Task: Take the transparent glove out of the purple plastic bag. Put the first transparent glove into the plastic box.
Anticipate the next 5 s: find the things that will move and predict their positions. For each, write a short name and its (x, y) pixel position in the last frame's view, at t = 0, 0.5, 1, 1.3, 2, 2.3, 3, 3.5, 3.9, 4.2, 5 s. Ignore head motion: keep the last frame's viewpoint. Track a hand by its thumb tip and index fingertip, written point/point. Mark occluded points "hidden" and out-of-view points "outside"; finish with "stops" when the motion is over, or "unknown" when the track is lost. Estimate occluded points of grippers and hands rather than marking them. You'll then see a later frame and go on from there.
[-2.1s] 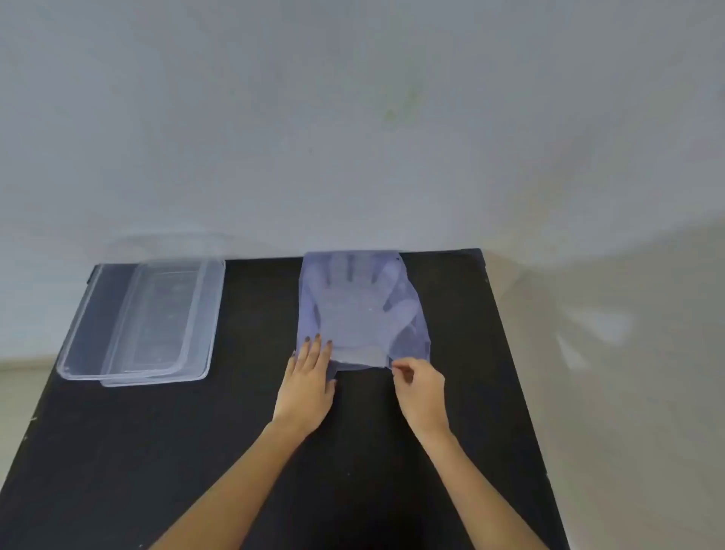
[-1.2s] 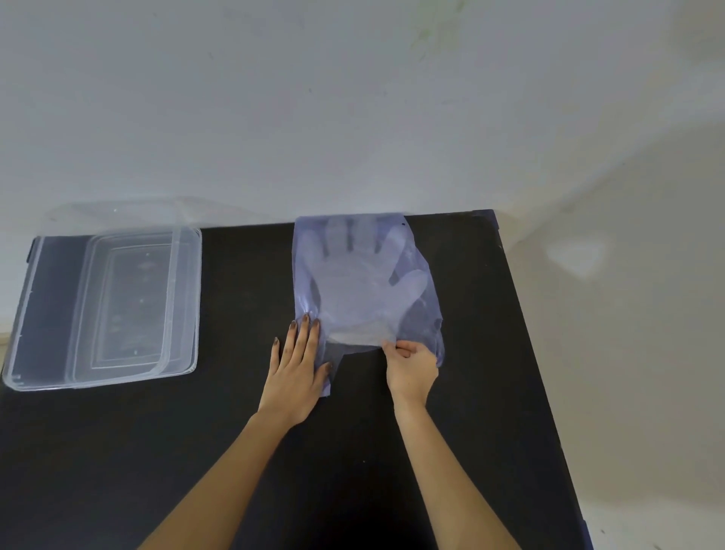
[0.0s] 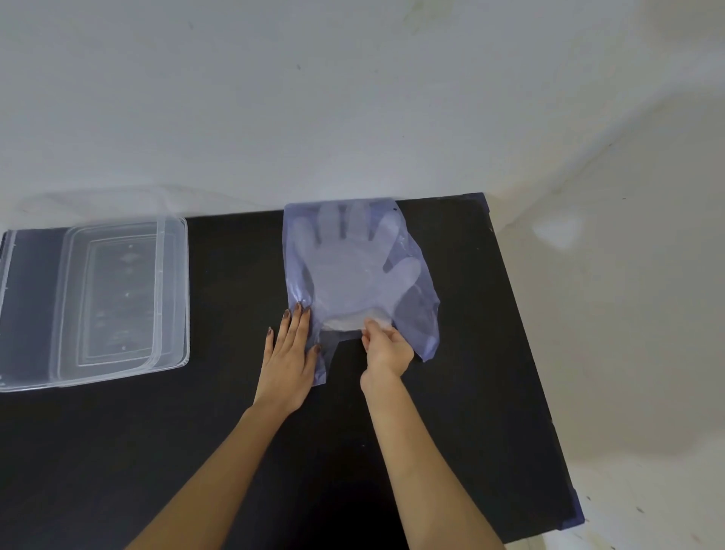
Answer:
transparent plastic glove: (351, 272) (353, 274) (355, 288) (363, 298) (372, 337) (371, 337) (377, 404) (378, 434) (379, 458) (370, 461) (368, 462)
left hand: (315, 342)/(305, 304) (314, 344)/(306, 307) (314, 346)/(304, 307) (315, 344)/(306, 308) (313, 349)/(306, 308) (316, 365)/(311, 322) (317, 364)/(314, 323) (345, 460)/(324, 432) (349, 518)/(331, 471) (336, 521)/(317, 487) outside/(364, 547)
right hand: (366, 324)/(368, 324) (357, 327)/(361, 324) (387, 337)/(388, 334) (397, 351)/(398, 351) (391, 392)/(393, 391) (383, 388)/(392, 375) (409, 449)/(417, 419) (407, 489)/(413, 457) (427, 495)/(429, 482) (431, 503)/(437, 481) outside

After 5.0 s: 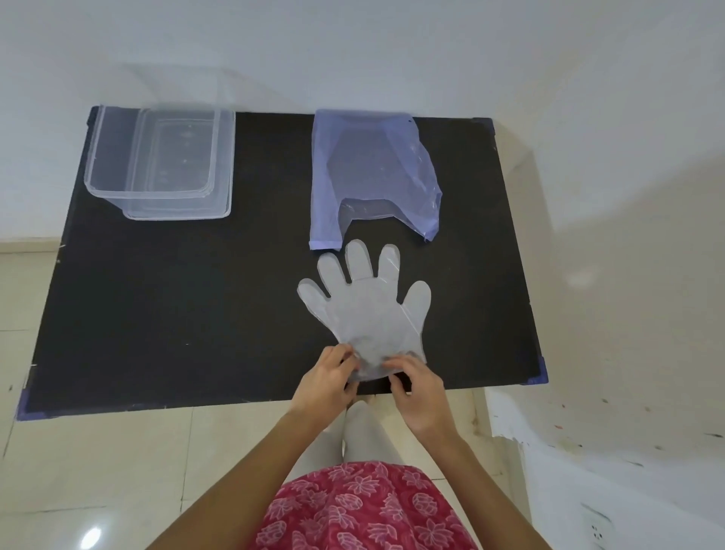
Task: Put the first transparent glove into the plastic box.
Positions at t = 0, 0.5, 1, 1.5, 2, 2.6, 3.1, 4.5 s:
transparent plastic glove: (368, 313) (371, 312) (372, 302) (369, 280) (360, 232) (323, 203) (344, 221) (245, 216)
left hand: (356, 378)/(358, 364) (351, 359)/(356, 353) (363, 348)/(361, 334) (364, 297)/(367, 285) (368, 226)/(359, 202) (292, 151)/(292, 148) (322, 229)/(323, 228) (189, 214)/(192, 190)
right hand: (394, 378)/(383, 368) (386, 378)/(385, 362) (389, 353)/(387, 345) (380, 298)/(386, 281) (374, 222)/(370, 212) (396, 189)/(403, 179) (331, 197)/(344, 211) (279, 183)/(303, 151)

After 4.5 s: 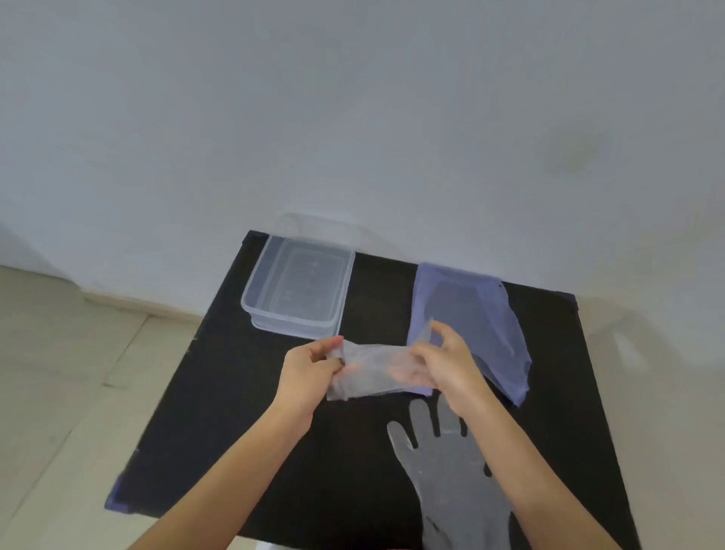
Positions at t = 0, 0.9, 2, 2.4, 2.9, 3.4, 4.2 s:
transparent plastic glove: (377, 367) (313, 245) (302, 274) (306, 281) (306, 279) (311, 290) (311, 284)
left hand: (336, 359)/(340, 336) (274, 220)/(278, 214) (275, 269)/(283, 251) (287, 284)/(291, 265) (289, 296)/(300, 279) (285, 312)/(313, 301) (320, 312)/(336, 293)
right hand: (413, 347)/(432, 319) (346, 233)/(354, 227) (320, 275)/(322, 265) (313, 284)/(312, 283) (312, 283)/(315, 281) (337, 282)/(350, 272) (337, 280)/(342, 275)

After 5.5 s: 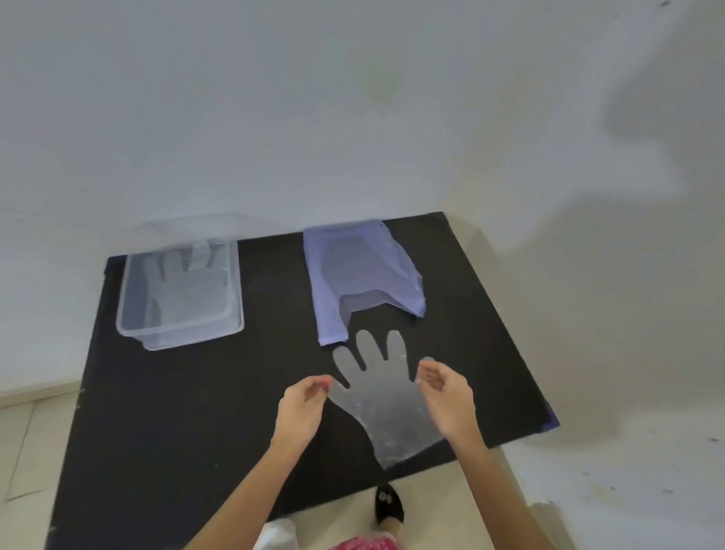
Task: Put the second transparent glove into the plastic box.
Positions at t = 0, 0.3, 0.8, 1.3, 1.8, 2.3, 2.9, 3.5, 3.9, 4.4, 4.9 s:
transparent plastic glove: (385, 399) (385, 399) (385, 399) (374, 383) (325, 343) (237, 295) (167, 247) (182, 277) (181, 262) (182, 247) (191, 275)
left hand: (324, 389)/(335, 381) (358, 429)/(360, 420) (389, 443)/(387, 451) (365, 402)/(364, 391) (296, 355)/(293, 335) (173, 307)/(166, 277) (80, 223)/(81, 227) (103, 267)/(106, 244) (116, 253)/(108, 235) (111, 251)/(108, 223) (141, 281)/(144, 262)
right hand: (420, 382)/(421, 366) (454, 413)/(458, 396) (428, 424)/(435, 424) (423, 385)/(421, 372) (364, 311)/(365, 301) (268, 272)/(266, 255) (186, 219)/(183, 224) (199, 263)/(203, 247) (196, 243)/(209, 227) (198, 245)/(205, 221) (200, 280)/(194, 267)

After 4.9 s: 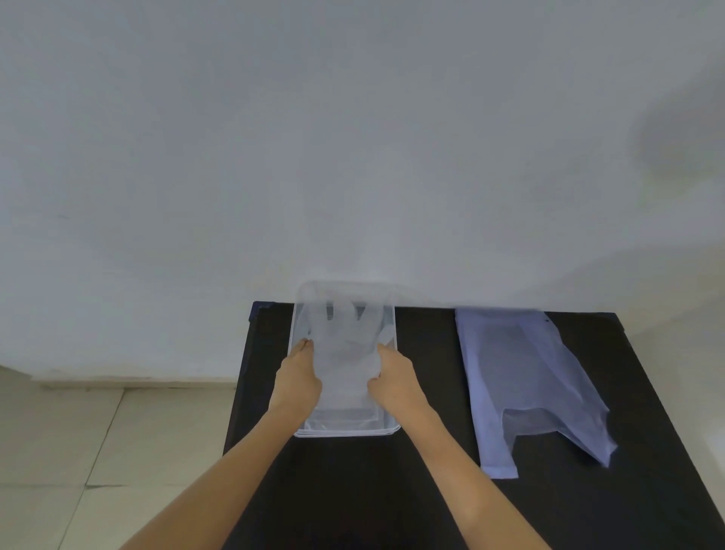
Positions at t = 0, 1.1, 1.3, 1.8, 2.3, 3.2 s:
left hand: (315, 369)/(315, 342) (330, 385)/(331, 358) (340, 386)/(339, 358) (344, 387)/(341, 356) (358, 401)/(364, 354) (372, 390)/(374, 354)
right hand: (375, 379)/(365, 357) (363, 395)/(369, 367) (359, 396)/(370, 362) (380, 382)/(374, 361) (389, 379)/(401, 356) (388, 377)/(393, 360)

